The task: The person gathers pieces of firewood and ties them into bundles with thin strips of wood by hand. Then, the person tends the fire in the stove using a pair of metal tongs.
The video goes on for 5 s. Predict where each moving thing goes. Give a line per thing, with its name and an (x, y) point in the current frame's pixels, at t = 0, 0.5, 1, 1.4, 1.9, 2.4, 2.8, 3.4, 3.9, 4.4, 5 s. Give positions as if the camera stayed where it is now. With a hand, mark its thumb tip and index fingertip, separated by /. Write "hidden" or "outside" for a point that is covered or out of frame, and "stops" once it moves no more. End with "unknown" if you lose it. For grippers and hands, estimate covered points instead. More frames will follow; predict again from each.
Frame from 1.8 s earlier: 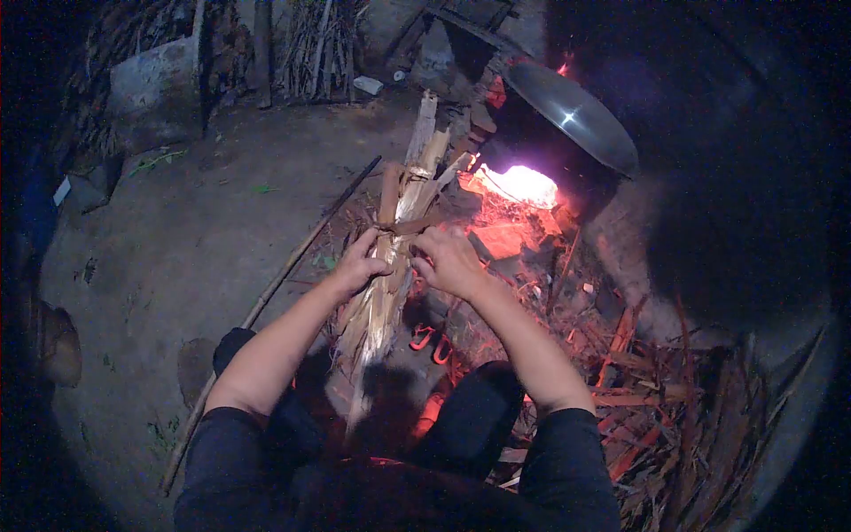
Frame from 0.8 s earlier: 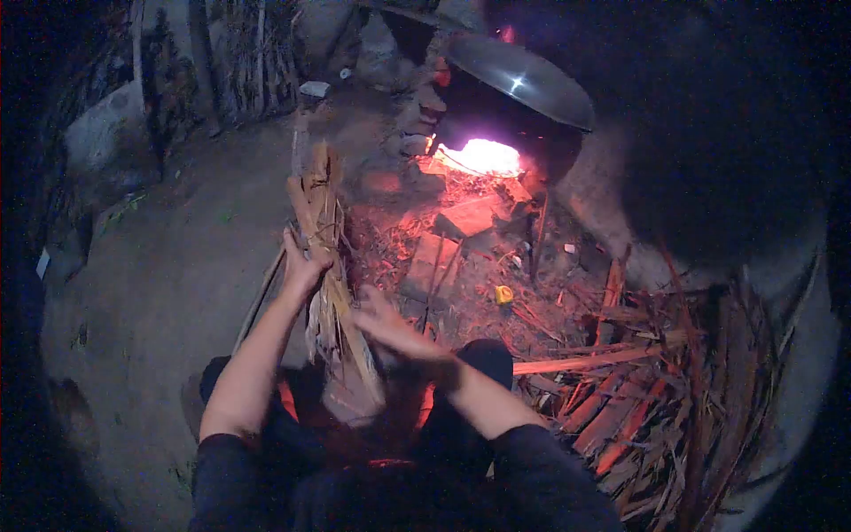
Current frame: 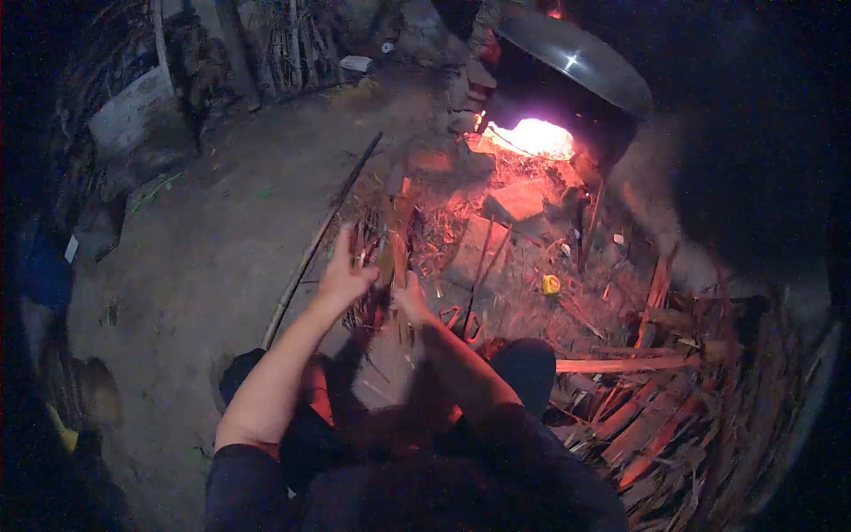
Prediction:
tied bundle of pale wood strips: (379, 259) (493, 325) stops
bunch of long grey bark slabs: (738, 406) (738, 406) (738, 406) (738, 406) (745, 498) hidden (740, 510) hidden hidden hidden hidden
left hand: (374, 270)/(349, 222) (342, 242)/(330, 213) (356, 260)/(360, 237) (368, 275)/(379, 254) (386, 280)/(402, 265) (393, 285)/(408, 271) (401, 287)/(414, 276) (388, 292)/(401, 284) (386, 299)/(397, 291) (412, 306)/(420, 298) (425, 308)/(435, 298)
right hand: (394, 289)/(407, 273) (395, 326)/(391, 315) (652, 390)/(658, 383) unknown

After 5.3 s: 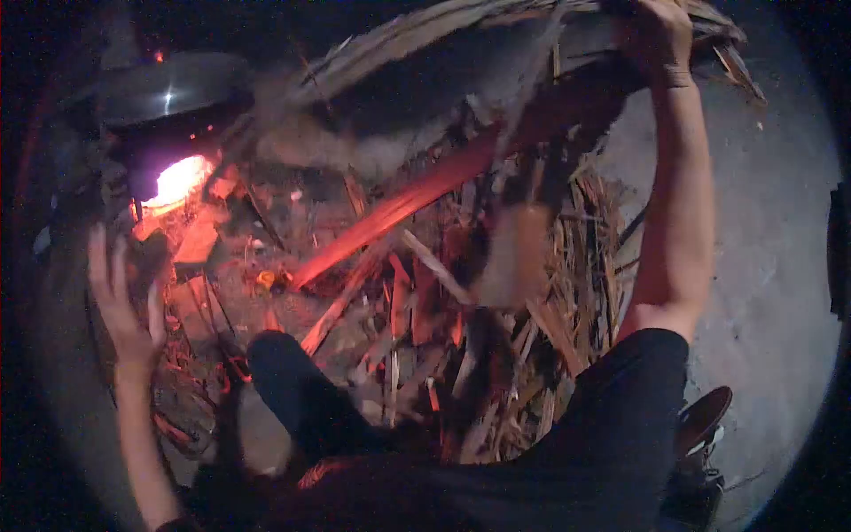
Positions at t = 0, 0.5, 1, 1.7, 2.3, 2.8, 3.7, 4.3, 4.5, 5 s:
bunch of long grey bark slabs: (492, 13) outside outside (137, 154) (86, 285) (168, 358) (200, 378) (57, 322) (68, 339) (68, 385)
left hand: (146, 284)/(123, 241) (287, 46)/outside (196, 43)/(201, 20) (122, 125)/(135, 103) (65, 271)/(65, 251) (138, 436)/(109, 387) (201, 459)/(192, 446) (58, 327)/(45, 312) (76, 371)/(55, 337) (105, 402)/(83, 377)
right hand: (612, 1)/outside outside outside unknown

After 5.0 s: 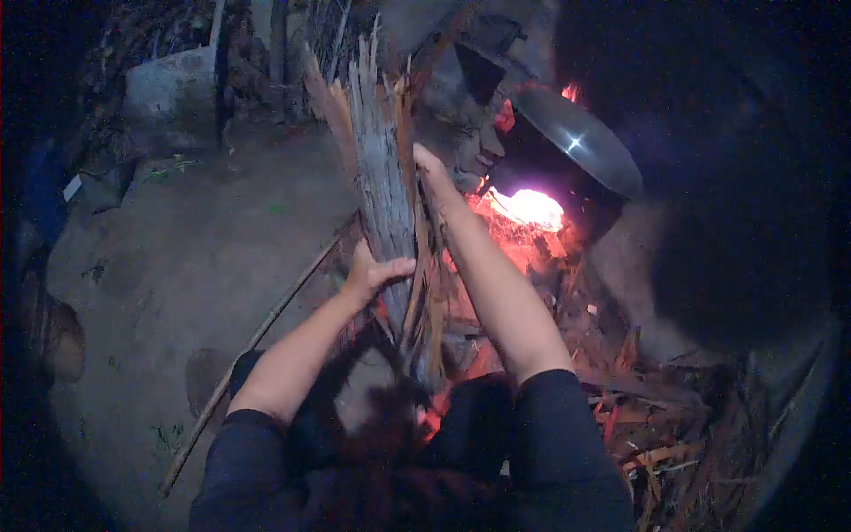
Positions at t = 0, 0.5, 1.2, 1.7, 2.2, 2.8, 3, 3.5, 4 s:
bunch of long grey bark slabs: (392, 213) (356, 235) (317, 204) (334, 245) (331, 267) (291, 259) (271, 280) (294, 314) (450, 266)
left hand: (412, 267)/(404, 229) (351, 216)/(347, 206) (236, 210)/(247, 201) (247, 200)/(271, 187) (279, 195)/(323, 185) (249, 177)/(280, 166) (251, 190)/(273, 183) (299, 268)/(308, 258) (469, 299)/(457, 251)
right hand: (414, 143)/(388, 142) (387, 234)/(393, 197) (400, 325)/(410, 301) (543, 226)/(524, 212) (356, 204)/(347, 221) (411, 297)/(398, 321) (413, 379)/(388, 391) (398, 351)/(397, 340) (462, 287)/(451, 270)

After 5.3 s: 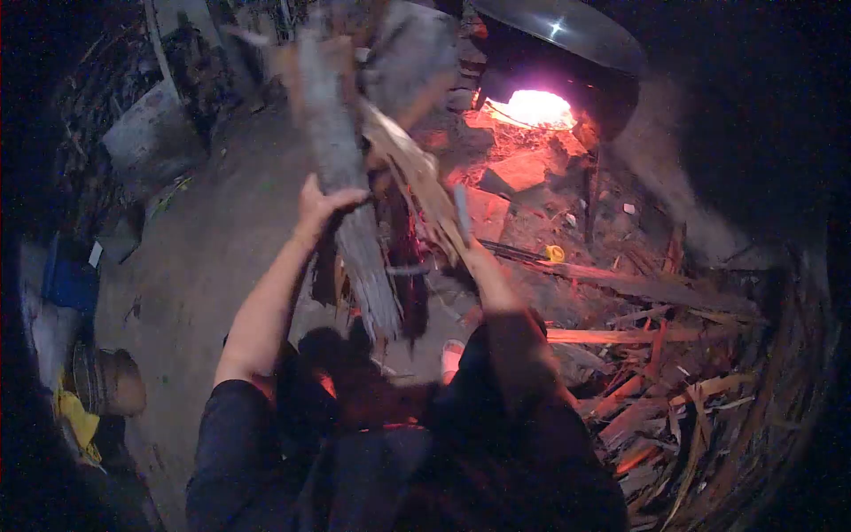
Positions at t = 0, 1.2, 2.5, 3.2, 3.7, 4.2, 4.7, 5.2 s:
bunch of long grey bark slabs: (359, 193) (378, 264) (388, 252) (384, 262) (393, 274) (356, 277) (353, 240) (402, 221)
bent narrow wood strip: hidden (706, 478) hidden hidden hidden (790, 433) (791, 401) (788, 329)
left hand: (357, 192)/(349, 176) (357, 220)/(340, 199) (386, 240)/(369, 220) (387, 243)/(357, 228) (392, 245)/(375, 219) (348, 234)/(334, 216) (341, 203)/(319, 200) (369, 196)/(345, 185)
right hand: (422, 219)/(419, 204) (686, 427)/(697, 418) (697, 531)/outside unknown

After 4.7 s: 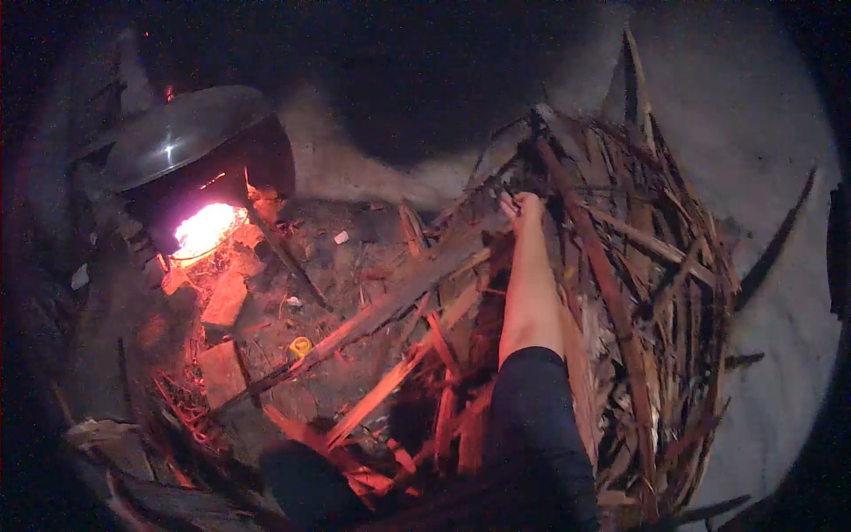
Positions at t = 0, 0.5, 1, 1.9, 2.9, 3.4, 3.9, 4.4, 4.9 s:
bunch of long grey bark slabs: (140, 492) (143, 457) (159, 340) (232, 358) (100, 398) (107, 376) (66, 354) (60, 358) hidden
long thin tan bark strip: hidden hidden hidden (721, 356) (546, 330) (411, 414) (449, 352) (341, 526) outside
bent narrow wood strip: (638, 237) (550, 183) (507, 275) (728, 342) (707, 470) (739, 496) stops
left hand: (109, 476)/(106, 478) (109, 464)/(102, 460) (143, 388)/(141, 349) (174, 456)/(147, 335) unknown
right hand: (519, 196)/(518, 194) (532, 178)/(526, 179) (328, 277)/(323, 270) (551, 345)/(553, 336) (682, 339)/(685, 336) (657, 357)/(678, 324) (602, 409)/(611, 351) (399, 395)/(390, 370) (419, 484)/(406, 467)

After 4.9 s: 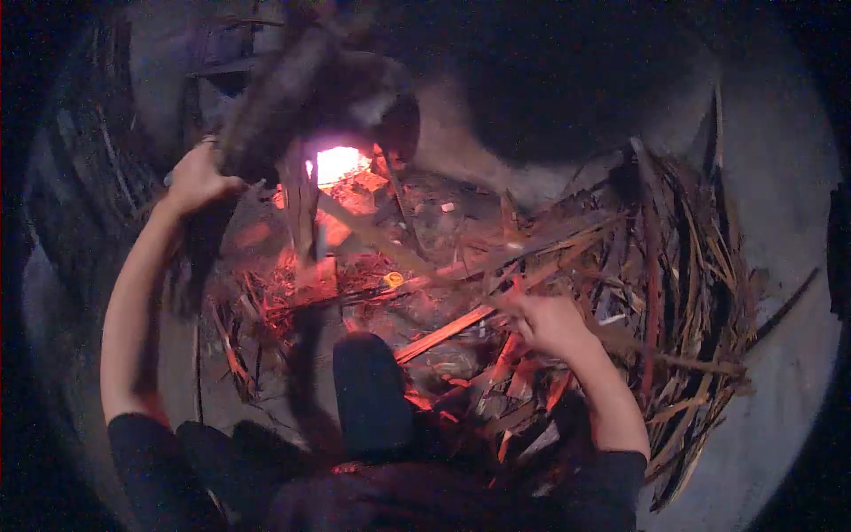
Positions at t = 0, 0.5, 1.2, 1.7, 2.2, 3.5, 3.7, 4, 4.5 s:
bunch of long grey bark slabs: (259, 140) (447, 278) (413, 166) (398, 178) (376, 181) (300, 178) (264, 198) (244, 248) (248, 244)
long thin tan bark strip: (439, 273) (524, 267) (549, 270) (550, 278) (554, 288) (473, 325) (448, 339) (419, 369) (462, 375)
left hand: (241, 184)/(236, 143) (443, 302)/(465, 286) (393, 203)/(383, 147) (375, 218)/(357, 157) (353, 219)/(338, 163) (267, 195)/(264, 150) (231, 224)/(222, 185) (205, 285)/(196, 249) (230, 274)/(219, 246)
right hand: (523, 316)/(517, 305) (576, 238)/(578, 232) (591, 320)/(583, 318) (602, 327)/(601, 326) (626, 341)/(622, 331) (633, 352)/(633, 347) (623, 349)/(623, 340) (611, 355)/(611, 346) (603, 410)/(608, 393)

